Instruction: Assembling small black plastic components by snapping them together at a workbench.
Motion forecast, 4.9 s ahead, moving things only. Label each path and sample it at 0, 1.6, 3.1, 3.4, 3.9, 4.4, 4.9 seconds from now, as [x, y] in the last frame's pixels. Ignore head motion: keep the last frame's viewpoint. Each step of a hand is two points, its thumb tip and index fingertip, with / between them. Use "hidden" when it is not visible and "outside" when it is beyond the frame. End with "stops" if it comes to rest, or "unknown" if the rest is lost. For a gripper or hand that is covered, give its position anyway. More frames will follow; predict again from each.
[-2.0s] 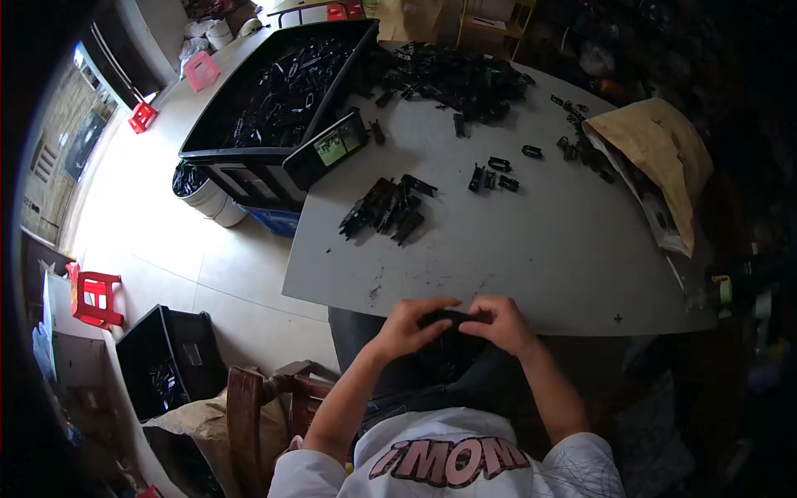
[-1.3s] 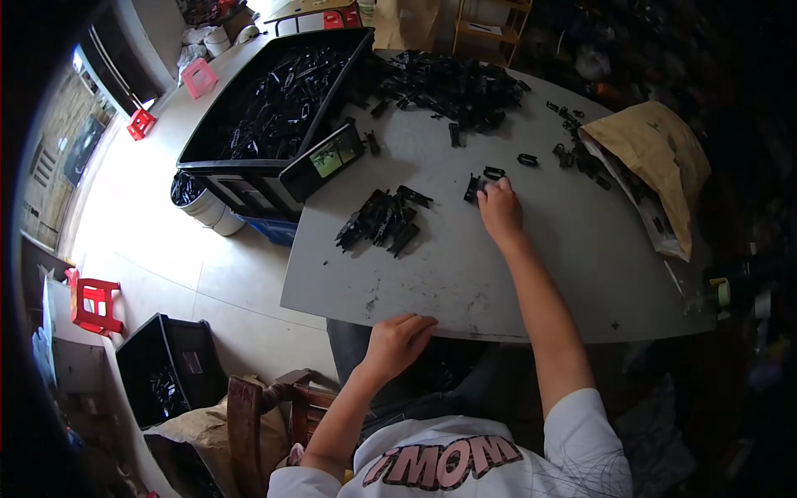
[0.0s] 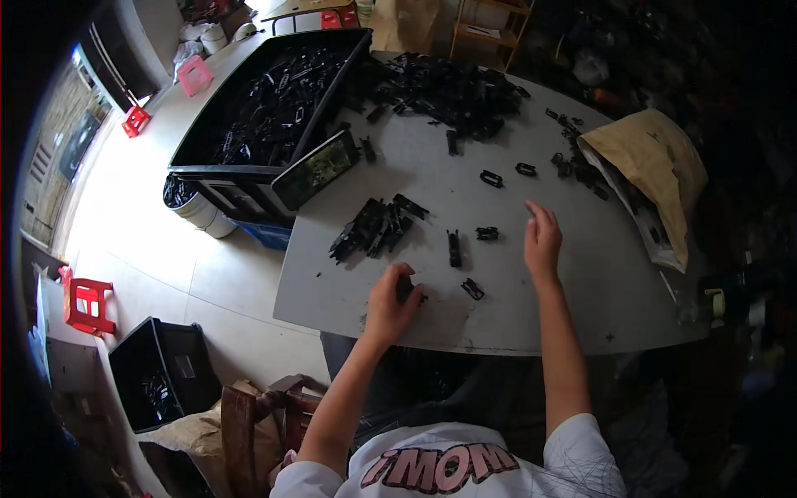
long black plastic clip body: [403, 289] [448, 316] hidden [406, 309] [423, 314] [425, 302] [433, 305]
small black plastic frame: [487, 233] [487, 233] [487, 233] [511, 260] [493, 248] stops
small black plastic frame: hidden hidden [500, 319] [507, 283] stops
small black plastic frame: [491, 178] [491, 178] [491, 178] [491, 178] [491, 180] [537, 259] [483, 291]
left hand: [419, 291]/[411, 272] [468, 298]/[466, 293] [466, 317]/[468, 314] [417, 289]/[420, 286] [415, 296]/[422, 283] [426, 302]/[424, 292] [428, 315]/[429, 295]
right hand: [532, 219]/[528, 203] [470, 307]/[473, 288] [490, 322]/[491, 305] [500, 286]/[497, 273] [489, 196]/[492, 175] [536, 264]/[545, 253] [477, 297]/[488, 283]

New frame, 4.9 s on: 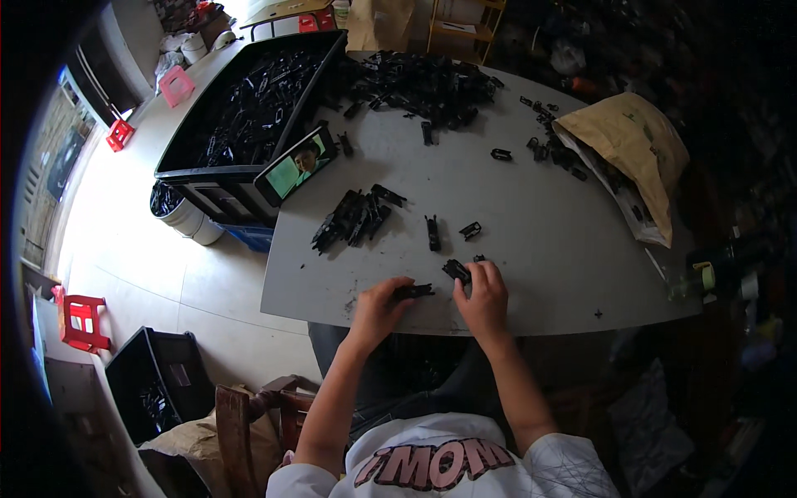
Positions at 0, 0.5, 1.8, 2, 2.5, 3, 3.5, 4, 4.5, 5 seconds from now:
long black plastic clip body: [413, 291] [416, 293] [424, 308] [424, 306] [405, 298] hidden hidden hidden hidden hidden
long black plastic clip body: [432, 233] [432, 233] [432, 233] [432, 233] [432, 233] [432, 233] [432, 233] [418, 246] [428, 282] [431, 290]
small black plastic frame: [479, 260] [479, 260] [479, 260] [479, 260] [479, 260] [479, 260] [479, 260] [480, 268] [464, 280] hidden
small black plastic frame: [502, 154] [502, 154] [502, 154] [502, 154] [500, 159] [515, 248] [514, 268] [488, 274] [472, 285] hidden
left hand: [410, 302]/[409, 282] [411, 302]/[412, 284] [411, 308]/[424, 296] [407, 299]/[416, 292] [413, 297]/[417, 289] [429, 290]/[443, 274] [455, 260]/[453, 237] [414, 254]/[417, 243] [425, 282]/[424, 267] [434, 295]/[434, 279]
right hand: [458, 281]/[467, 266] [448, 278]/[456, 267] [422, 317]/[434, 315] [427, 312]/[436, 305] [503, 171]/[502, 153] [515, 247]/[519, 241] [508, 267]/[517, 254] [476, 274]/[487, 262] [468, 285]/[472, 270] [444, 300]/[444, 279]

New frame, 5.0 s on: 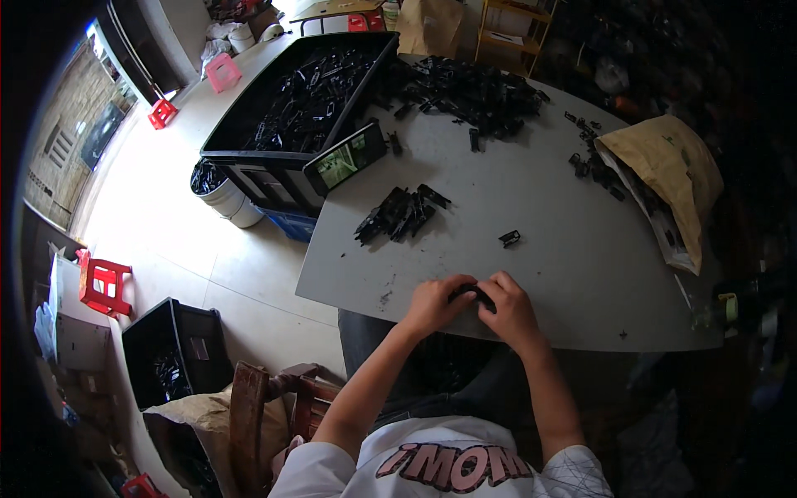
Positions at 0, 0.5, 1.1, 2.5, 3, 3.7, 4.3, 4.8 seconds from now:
long black plastic clip body: [468, 291] [468, 290] [418, 280] hidden hidden hidden hidden hidden
small black plastic frame: [509, 238] [509, 238] [509, 238] [509, 238] [466, 250] hidden hidden hidden
long black plastic clip body: hidden hidden hidden hidden hidden [420, 225] [433, 298] [441, 304]
small black plastic frame: hidden hidden hidden hidden hidden hidden [512, 300] [483, 299]
left hand: [469, 297]/[471, 282] [465, 292]/[472, 281] [415, 248]/[420, 259] [425, 258]/[428, 251] [427, 204]/[416, 199] [426, 223]/[420, 201] [420, 305]/[429, 283] [429, 314]/[437, 293]
right hand: [478, 303]/[481, 283] [479, 300]/[484, 303] [495, 265]/[499, 250] [495, 255]/[500, 230] [474, 263]/[465, 244] [488, 299]/[484, 283] [507, 305]/[513, 287] [477, 303]/[478, 285]

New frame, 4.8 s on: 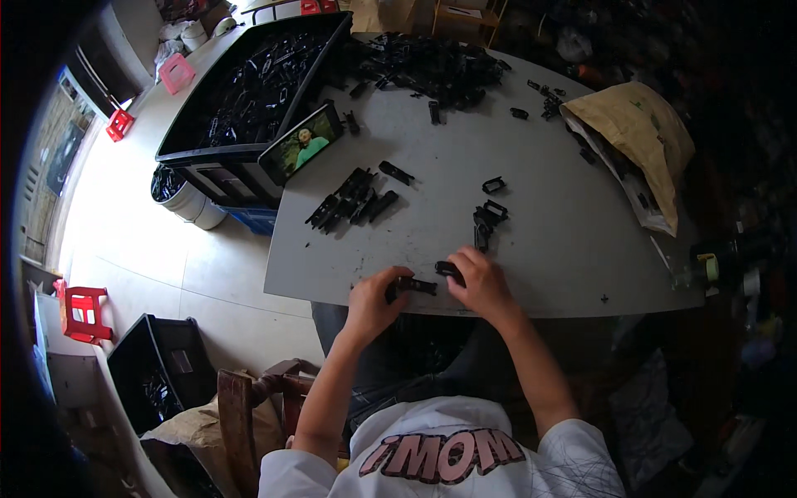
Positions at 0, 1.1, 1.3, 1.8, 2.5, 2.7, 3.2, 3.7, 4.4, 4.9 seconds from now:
left hand: [403, 296]/[408, 274] [432, 336]/[436, 320] [427, 305]/[432, 294] [445, 226]/[451, 190] [449, 229]/[450, 194] [449, 231]/[450, 196] [445, 216]/[450, 183] [390, 317]/[395, 299] [440, 350]/[440, 308] [441, 341]/[443, 305]
right hand: [451, 280]/[450, 262] [468, 300]/[470, 286] [471, 248]/[467, 221] [512, 190]/[516, 164] [534, 93]/[552, 89] [527, 94]/[536, 87] [494, 148]/[490, 128] [521, 183]/[517, 164] [434, 317]/[435, 298] [445, 307]/[450, 292]

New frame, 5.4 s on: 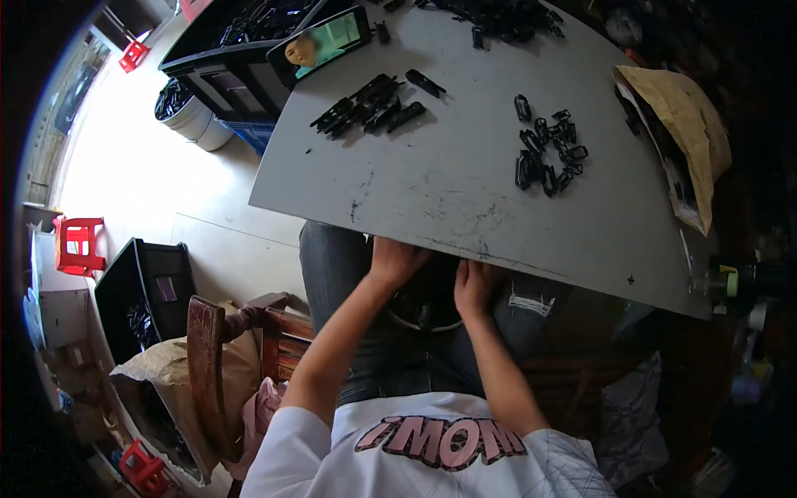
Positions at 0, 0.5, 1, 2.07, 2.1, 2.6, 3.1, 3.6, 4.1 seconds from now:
left hand: [427, 256]/[422, 220] [425, 242]/[428, 217] [412, 261]/[412, 253] [501, 117]/[507, 123] [505, 117]/[510, 123] [503, 105]/[506, 111] [517, 65]/[516, 43] [491, 77]/[494, 55] [451, 162]/[469, 130]
right hand: [456, 264]/[462, 248] [397, 304]/[393, 274] [398, 318]/[392, 302] [528, 9]/[527, 6] [528, 10]/[526, 9] [531, 69]/[525, 61] [517, 124]/[515, 104] [517, 121]/[516, 101] [536, 129]/[523, 119]

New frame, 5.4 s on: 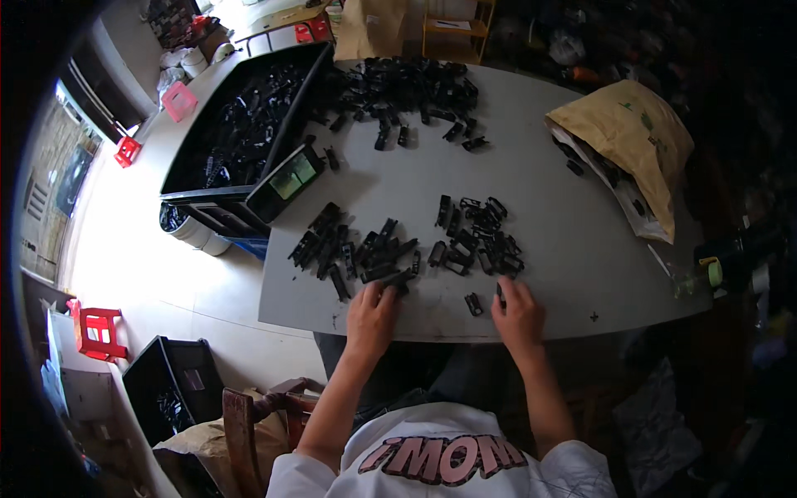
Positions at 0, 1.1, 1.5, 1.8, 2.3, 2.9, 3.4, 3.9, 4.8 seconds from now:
long black plastic clip body: [394, 280] [424, 320] [422, 322] [430, 332] [395, 332] hidden hidden hidden hidden
small black plastic frame: [473, 304] [450, 316] hidden hidden hidden hidden hidden hidden hidden
long black plastic clip body: hidden [396, 278] [396, 278] [396, 278] [396, 278] [399, 291] [417, 314] [418, 317] [415, 331]
small black plastic frame: hidden hidden hidden hidden hidden [476, 304] [476, 304] [456, 318] hidden
small black plastic frame: hidden hidden hidden hidden [505, 267] [513, 261] [505, 289] hidden hidden
left hand: [395, 304]/[393, 292] [415, 332]/[417, 312] [418, 330]/[422, 307] [422, 334]/[431, 317] [392, 316]/[394, 315] [387, 305]/[382, 290] [407, 327]/[413, 308] [408, 331]/[414, 311] [423, 338]/[425, 317]
right hand: [496, 297]/[500, 280] [450, 319]/[455, 304] [433, 330]/[436, 315] [432, 340]/[443, 336] [484, 298]/[490, 292] [516, 271]/[521, 262] [507, 294]/[506, 277] [471, 323]/[462, 307] [432, 343]/[434, 326]

